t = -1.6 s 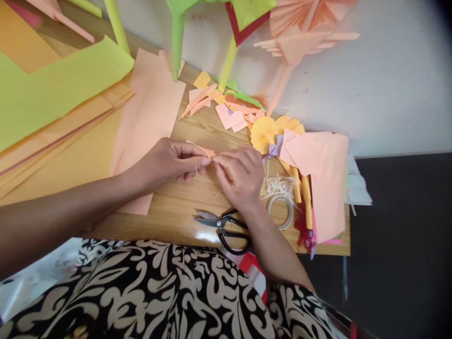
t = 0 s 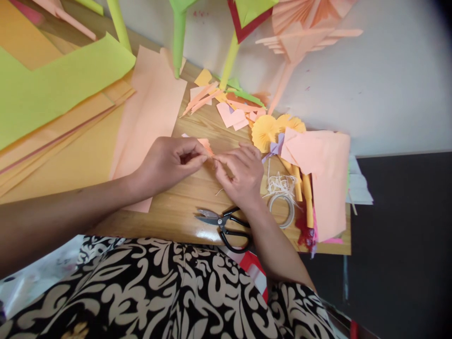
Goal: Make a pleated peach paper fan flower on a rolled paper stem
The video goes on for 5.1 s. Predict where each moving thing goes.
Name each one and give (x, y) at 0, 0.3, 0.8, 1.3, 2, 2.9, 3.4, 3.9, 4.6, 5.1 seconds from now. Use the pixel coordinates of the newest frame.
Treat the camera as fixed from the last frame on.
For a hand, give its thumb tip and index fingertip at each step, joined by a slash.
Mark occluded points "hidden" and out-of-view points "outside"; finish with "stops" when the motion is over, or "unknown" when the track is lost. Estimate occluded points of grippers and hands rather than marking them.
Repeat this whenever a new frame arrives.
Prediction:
small pleated peach paper fan with thread: (203, 145) (206, 150) (208, 151) (213, 155) (204, 153) (203, 145) (203, 154) (204, 150) (204, 148) (206, 152)
left hand: (205, 158)/(201, 165) (204, 158)/(206, 159) (199, 157)/(198, 160) (203, 140)/(201, 141) (207, 145)/(202, 149) (202, 154)/(206, 123) (201, 143)/(204, 107) (197, 165)/(198, 168) (194, 164)/(205, 165) (200, 169)/(201, 166)
right hand: (216, 158)/(212, 164) (218, 158)/(214, 163) (230, 154)/(223, 158) (226, 155)/(223, 162) (220, 157)/(224, 132) (222, 162)/(219, 166) (224, 187)/(224, 193) (218, 165)/(217, 170) (214, 164)/(212, 168) (264, 174)/(260, 163)

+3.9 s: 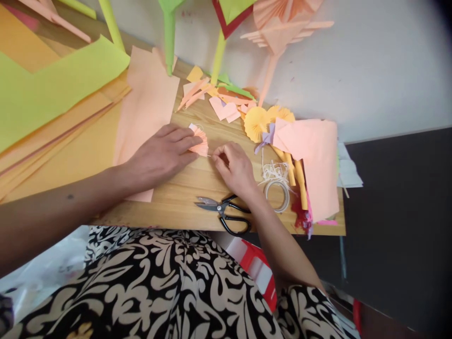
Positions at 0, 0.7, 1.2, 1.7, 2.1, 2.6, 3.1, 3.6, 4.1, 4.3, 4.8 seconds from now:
small pleated peach paper fan with thread: (200, 141) (200, 140) (202, 143) (204, 146) (214, 152) stops
white tape roll: (276, 196) (276, 196) (276, 196) (277, 200) (279, 193) (259, 185) (246, 154) (222, 107) (225, 115) stops
tangle of thin white strips: (274, 172) (274, 172) (274, 172) (274, 172) (274, 172) (274, 172) (274, 172) (253, 166) (260, 171) (266, 173) (266, 173)
left hand: (194, 156)/(196, 160) (191, 156)/(201, 157) (197, 158)/(198, 158) (196, 159)/(199, 154) (214, 164)/(208, 167) (243, 190)/(252, 182) (235, 164)/(227, 169) (213, 118)/(205, 130) (212, 123)/(207, 132) (211, 121)/(209, 130) (207, 120)/(205, 129)
right hand: (214, 156)/(214, 161) (210, 155)/(209, 159) (256, 159)/(253, 150) (274, 216)/(272, 216) (296, 211)/(290, 209) (260, 204)/(255, 203) (245, 176)/(251, 154) (251, 161)/(250, 169) (270, 163)/(265, 164) (284, 166)/(278, 151) (274, 174)/(269, 174)

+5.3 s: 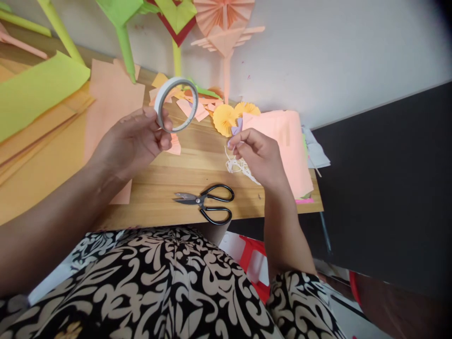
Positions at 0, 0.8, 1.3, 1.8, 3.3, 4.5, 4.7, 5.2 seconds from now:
white tape roll: (177, 105) (189, 125) (189, 120) (192, 121) (201, 135) stops
black-handled scissors: (205, 202) (205, 202) (205, 202) (203, 202) (216, 178) (216, 185) (219, 180) (214, 178)
left hand: (159, 111)/(163, 117) (181, 134)/(181, 142) (184, 137)/(184, 139) (181, 133)/(184, 141) (193, 151)/(185, 156) (182, 137)/(182, 158) (191, 147)/(183, 156) (187, 150)/(183, 157)
right hand: (238, 144)/(232, 147) (198, 156)/(187, 151) (220, 184)/(215, 175) (215, 205)/(205, 190) (214, 190)/(200, 180) (214, 199)/(200, 183) (216, 190)/(204, 181) (207, 188)/(198, 181)

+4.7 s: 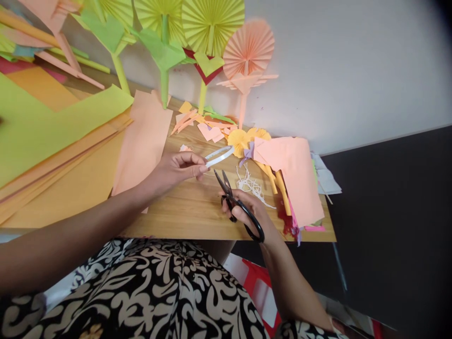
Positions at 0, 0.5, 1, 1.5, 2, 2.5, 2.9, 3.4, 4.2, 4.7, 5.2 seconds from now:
small pleated peach paper fan with thread: (185, 149) (185, 149) (185, 149) (185, 149) (185, 149) (185, 149) (185, 149) (185, 149) (191, 159) (190, 156) (190, 153)
white tape roll: (218, 156) (217, 154) (219, 157) (218, 157) (217, 150) (210, 146) (218, 157) stops
black-handled scissors: (233, 200) (228, 197) (230, 197) (228, 197) (226, 199) (226, 220) (222, 217) stops
small snippet of white tape: hidden hidden hidden (209, 172) (207, 169) (205, 161) (213, 177) (201, 177) (206, 170) (208, 166) (204, 159)
left hand: (211, 168)/(202, 174) (207, 170)/(202, 176) (209, 175)/(203, 179) (209, 175)/(201, 180) (204, 174)/(201, 176) (205, 166)/(199, 170) (210, 180)/(208, 184) (195, 177)/(194, 180) (189, 163)/(187, 168) (184, 163)/(190, 164) (187, 163)/(186, 167)
right hand: (232, 209)/(218, 199) (223, 207)/(212, 198) (227, 205)/(214, 196) (225, 201)/(214, 198) (224, 221)/(212, 194) (222, 227)/(217, 208) (239, 192)/(228, 177) (220, 169)/(214, 162) (208, 174)/(198, 166) (218, 177)/(209, 167) (200, 173)/(188, 159)

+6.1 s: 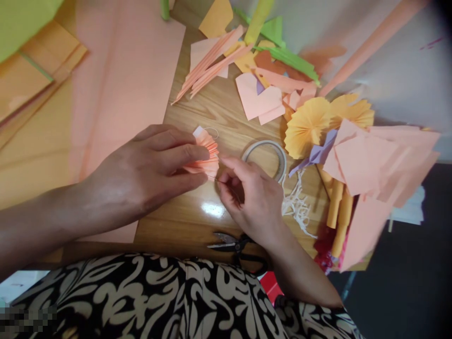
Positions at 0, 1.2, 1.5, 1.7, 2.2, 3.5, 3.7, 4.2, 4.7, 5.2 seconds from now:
small pleated peach paper fan with thread: (206, 153) (208, 153) (207, 152) (207, 152) (207, 153) (206, 152) (206, 157) (205, 163) (202, 167) (201, 170)
small snippet of white tape: hidden (222, 158) (220, 161) (216, 163) (215, 164) (216, 163) hidden hidden hidden (244, 182)
left hand: (195, 181)/(203, 178) (201, 182)/(205, 178) (197, 183)/(200, 177) (198, 183)/(200, 178) (197, 182)/(201, 178) (197, 184)/(203, 180) (197, 184)/(201, 181) (195, 175)/(196, 174) (197, 173)/(205, 170) (197, 176)/(205, 169)
right hand: (224, 180)/(213, 151) (226, 185)/(220, 154) (223, 185)/(218, 155) (223, 187)/(219, 155) (224, 186)/(216, 156) (223, 186)/(212, 157) (225, 183)/(213, 158) (228, 183)/(233, 139) (235, 183)/(222, 146) (245, 187)/(245, 186)

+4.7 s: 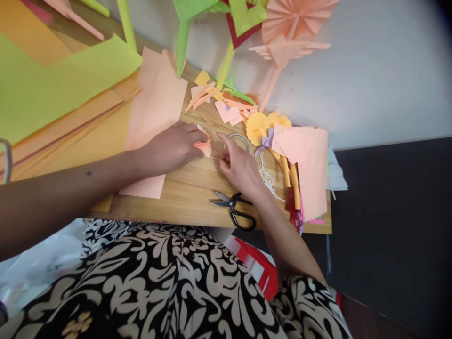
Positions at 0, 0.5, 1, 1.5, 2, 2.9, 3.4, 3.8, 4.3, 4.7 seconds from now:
small snippet of white tape: hidden (229, 148) (207, 153) (206, 153) (205, 154) (207, 155) (208, 155) (208, 155) (229, 150) hidden
right hand: (223, 158)/(214, 135) (230, 149)/(229, 153) (207, 152)/(208, 157) (207, 153)/(213, 160) (202, 153)/(209, 161) (206, 145)/(208, 155) (208, 149)/(208, 157) (211, 147)/(210, 156) (235, 149)/(237, 156) (222, 164)/(215, 149)

